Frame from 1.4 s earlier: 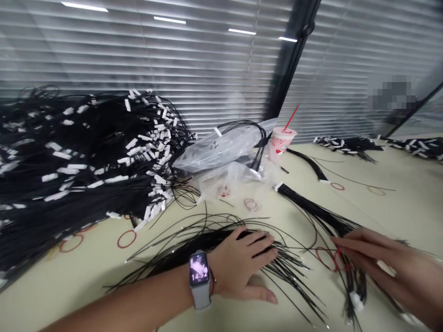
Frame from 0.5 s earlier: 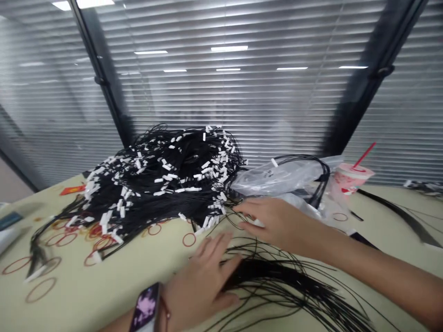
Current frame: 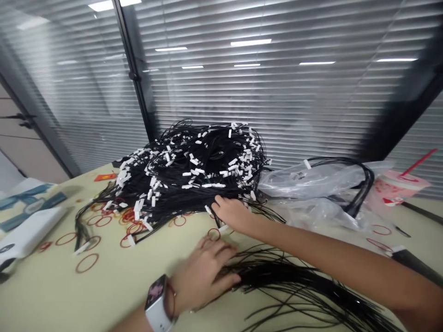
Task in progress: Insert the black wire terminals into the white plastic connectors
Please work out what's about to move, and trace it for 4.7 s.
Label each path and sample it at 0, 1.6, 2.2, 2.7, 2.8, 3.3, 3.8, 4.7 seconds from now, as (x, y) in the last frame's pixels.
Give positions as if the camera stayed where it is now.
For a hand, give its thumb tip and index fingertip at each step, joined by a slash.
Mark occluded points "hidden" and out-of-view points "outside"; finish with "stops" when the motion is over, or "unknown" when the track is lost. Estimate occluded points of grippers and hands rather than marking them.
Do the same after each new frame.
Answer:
black wire harness with white connectors: (232, 218) (231, 224) (286, 247) (280, 247) (280, 249) stops
right hand: (220, 209)/(217, 208) (318, 216)/(312, 213) (331, 283)/(312, 267) (275, 260)/(271, 265) (275, 259)/(272, 265) (259, 256)/(258, 261) (265, 259)/(263, 264) (262, 260)/(264, 270)

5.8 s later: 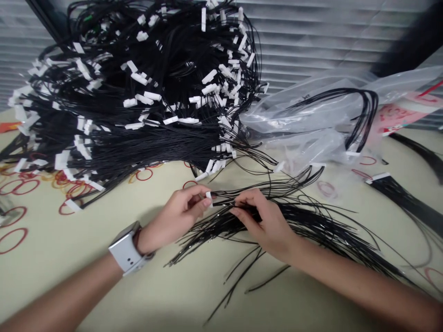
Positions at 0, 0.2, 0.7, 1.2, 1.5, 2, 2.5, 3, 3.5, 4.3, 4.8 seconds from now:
black wire harness with white connectors: (267, 189) (266, 190) (271, 195) (271, 197) (273, 196) (273, 196) (275, 201) (275, 203) (271, 196) (273, 197) (271, 190)
left hand: (214, 199)/(213, 201) (213, 197)/(210, 198) (220, 208)/(219, 210) (220, 209)/(219, 211) (219, 209)/(220, 210) (221, 210)/(222, 211) (222, 212)/(221, 215) (224, 216)/(221, 221) (215, 205)/(218, 205) (217, 206)/(216, 203) (214, 200)/(212, 201)
right hand: (237, 210)/(237, 206) (239, 209)/(235, 210) (238, 212)/(228, 203) (240, 210)/(237, 185) (239, 211)/(237, 176) (242, 212)/(239, 188) (239, 211)/(234, 190) (236, 213)/(231, 192) (231, 261)/(238, 242) (251, 230)/(248, 233) (234, 209)/(231, 214)

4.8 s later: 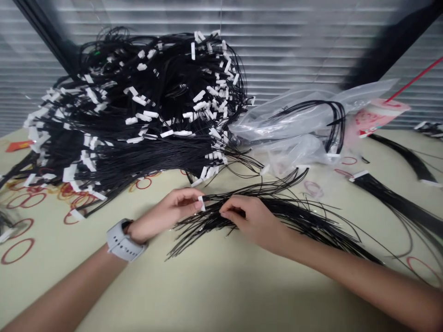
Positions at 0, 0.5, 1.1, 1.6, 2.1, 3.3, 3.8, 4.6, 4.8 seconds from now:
left hand: (207, 203)/(206, 205) (207, 203)/(206, 206) (207, 205)/(207, 209) (209, 208)/(209, 210) (210, 208)/(208, 212) (212, 212)/(215, 211) (213, 212)/(216, 210) (215, 214)/(217, 216) (215, 215)/(217, 216)

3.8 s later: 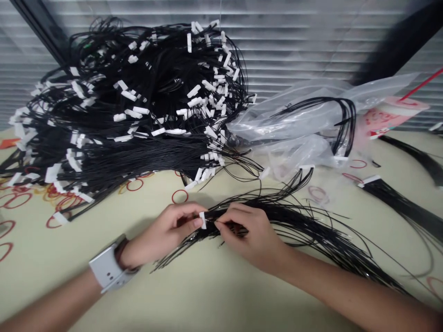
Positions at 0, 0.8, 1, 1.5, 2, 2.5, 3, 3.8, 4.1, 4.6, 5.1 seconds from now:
left hand: (206, 220)/(210, 217) (207, 222)/(210, 224) (207, 223)/(210, 224) (207, 224)/(212, 223) (209, 223)/(213, 222) (209, 225)/(213, 227) (208, 225)/(212, 227) (194, 204)/(195, 205) (193, 208)/(195, 210) (196, 218)/(198, 218) (198, 213)/(201, 214)
right hand: (222, 224)/(220, 228) (223, 223)/(221, 229) (222, 223)/(221, 228) (223, 227)/(222, 231) (224, 228)/(222, 233) (220, 227)/(220, 232) (218, 226)/(217, 232) (207, 224)/(208, 227) (213, 241)/(207, 242) (216, 234)/(215, 240) (218, 215)/(217, 220)

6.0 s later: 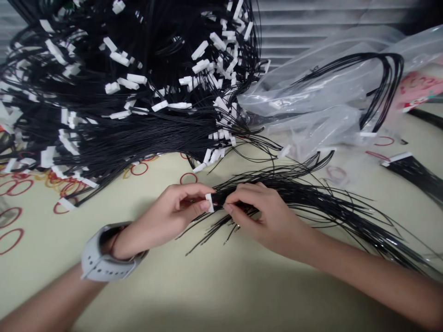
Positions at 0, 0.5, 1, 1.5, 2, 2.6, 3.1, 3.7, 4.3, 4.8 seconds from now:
black wire harness with white connectors: (273, 182) (274, 183) (273, 179) (273, 181) (273, 182) (272, 182) (277, 187) (278, 188) stops
left hand: (213, 202)/(216, 199) (215, 206)/(219, 204) (212, 210)/(219, 212) (213, 204)/(217, 201) (214, 208)/(219, 206) (210, 196)/(214, 190) (217, 203)/(219, 198) (218, 206)/(220, 200) (220, 209)/(223, 208) (222, 213)/(225, 213)
right hand: (231, 206)/(227, 212) (231, 210)/(231, 220) (228, 209)/(228, 219) (230, 208)/(229, 218) (228, 210)/(228, 218) (246, 205)/(232, 192) (239, 207)/(230, 194) (237, 211)/(234, 195) (237, 214)/(232, 205) (236, 218)/(230, 213)

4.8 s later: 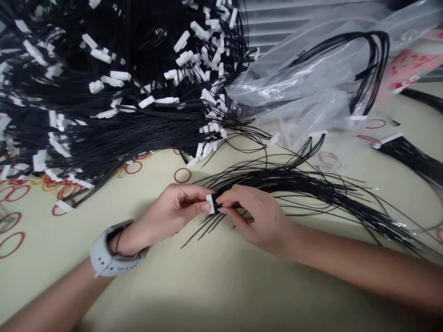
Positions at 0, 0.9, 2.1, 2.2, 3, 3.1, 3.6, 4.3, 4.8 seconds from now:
left hand: (213, 204)/(217, 204) (211, 203)/(215, 200) (205, 197)/(209, 186) (205, 190)/(207, 187) (207, 190)/(206, 196) (207, 190)/(208, 193) (205, 190)/(206, 191) (204, 188)/(204, 198) (204, 188)/(204, 197)
right hand: (227, 208)/(220, 203) (230, 203)/(225, 188) (257, 220)/(254, 220) (275, 220)/(257, 217) (240, 199)/(232, 201) (239, 202)/(235, 205) (238, 210)/(239, 215) (246, 195)/(255, 206) (246, 196)/(255, 208)

